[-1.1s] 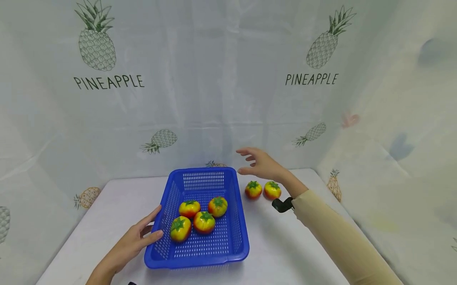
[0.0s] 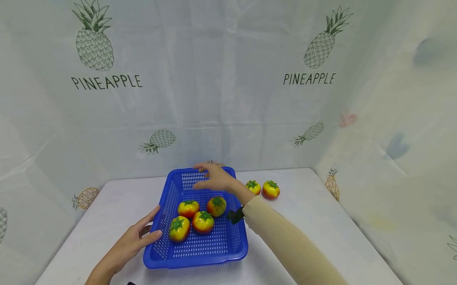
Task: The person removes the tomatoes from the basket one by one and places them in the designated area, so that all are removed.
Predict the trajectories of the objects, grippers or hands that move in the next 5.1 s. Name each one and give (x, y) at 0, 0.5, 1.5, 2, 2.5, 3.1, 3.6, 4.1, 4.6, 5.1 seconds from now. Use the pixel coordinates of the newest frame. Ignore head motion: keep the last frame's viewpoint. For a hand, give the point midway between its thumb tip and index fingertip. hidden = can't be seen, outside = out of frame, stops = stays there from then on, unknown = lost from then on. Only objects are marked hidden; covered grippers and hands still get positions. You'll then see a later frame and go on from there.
right hand: (192, 179) (188, 189) (183, 203) (183, 208) (184, 210) (183, 209) (183, 210) (183, 212) (181, 210) (180, 208)

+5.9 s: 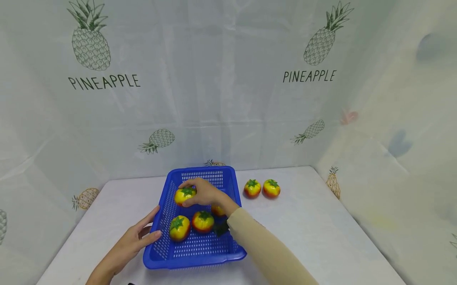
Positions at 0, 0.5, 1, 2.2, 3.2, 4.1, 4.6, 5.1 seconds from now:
yellow-red toy tomato: (186, 196) (200, 189) (224, 182) (277, 182) (293, 185) stops
right hand: (179, 199) (195, 192) (220, 184) (276, 183) (292, 186) stops

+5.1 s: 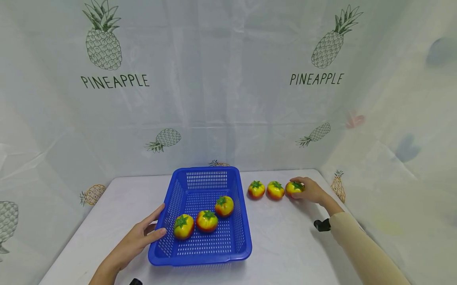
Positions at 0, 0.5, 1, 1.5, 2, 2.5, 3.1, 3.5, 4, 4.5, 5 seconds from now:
right hand: (294, 190) (295, 190) (295, 191) (295, 189) (292, 180) (271, 171) (227, 173) (201, 182) (188, 192) (181, 201) (179, 209)

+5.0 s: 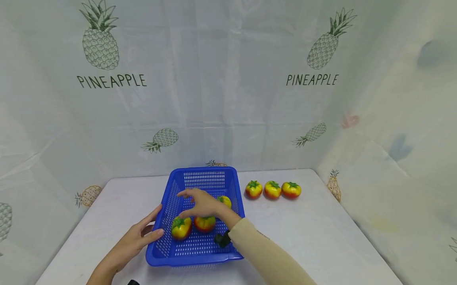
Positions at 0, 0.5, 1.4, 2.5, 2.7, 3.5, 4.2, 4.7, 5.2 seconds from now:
yellow-red toy tomato: (181, 227) (181, 227) (182, 224) (182, 221) (182, 221) (181, 218) (185, 206) (210, 194) (233, 189)
right hand: (176, 209) (177, 217) (177, 226) (177, 223) (177, 223) (177, 220) (180, 208) (207, 194) (232, 189)

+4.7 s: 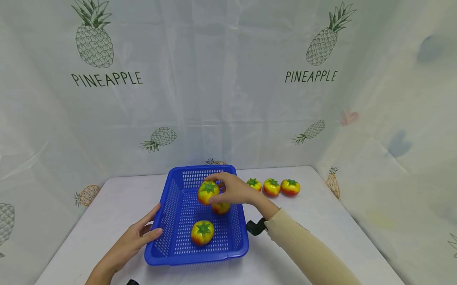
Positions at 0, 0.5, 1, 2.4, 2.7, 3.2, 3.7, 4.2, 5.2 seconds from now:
yellow-red toy tomato: (208, 192) (232, 187) (248, 190) (262, 206) (261, 206) (259, 208) stops
right hand: (206, 193) (231, 187) (247, 190) (262, 206) (262, 207) (261, 208) (261, 208) (261, 207) (266, 202)

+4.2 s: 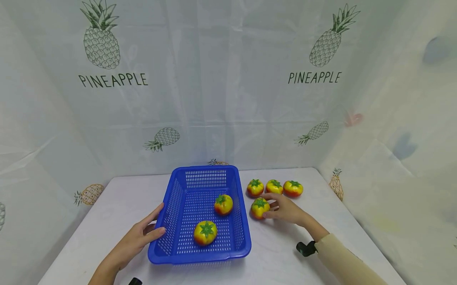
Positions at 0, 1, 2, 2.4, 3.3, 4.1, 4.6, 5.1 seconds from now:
right hand: (264, 208) (269, 203) (249, 187) (233, 186) (200, 207) (194, 228) (193, 237) (191, 236)

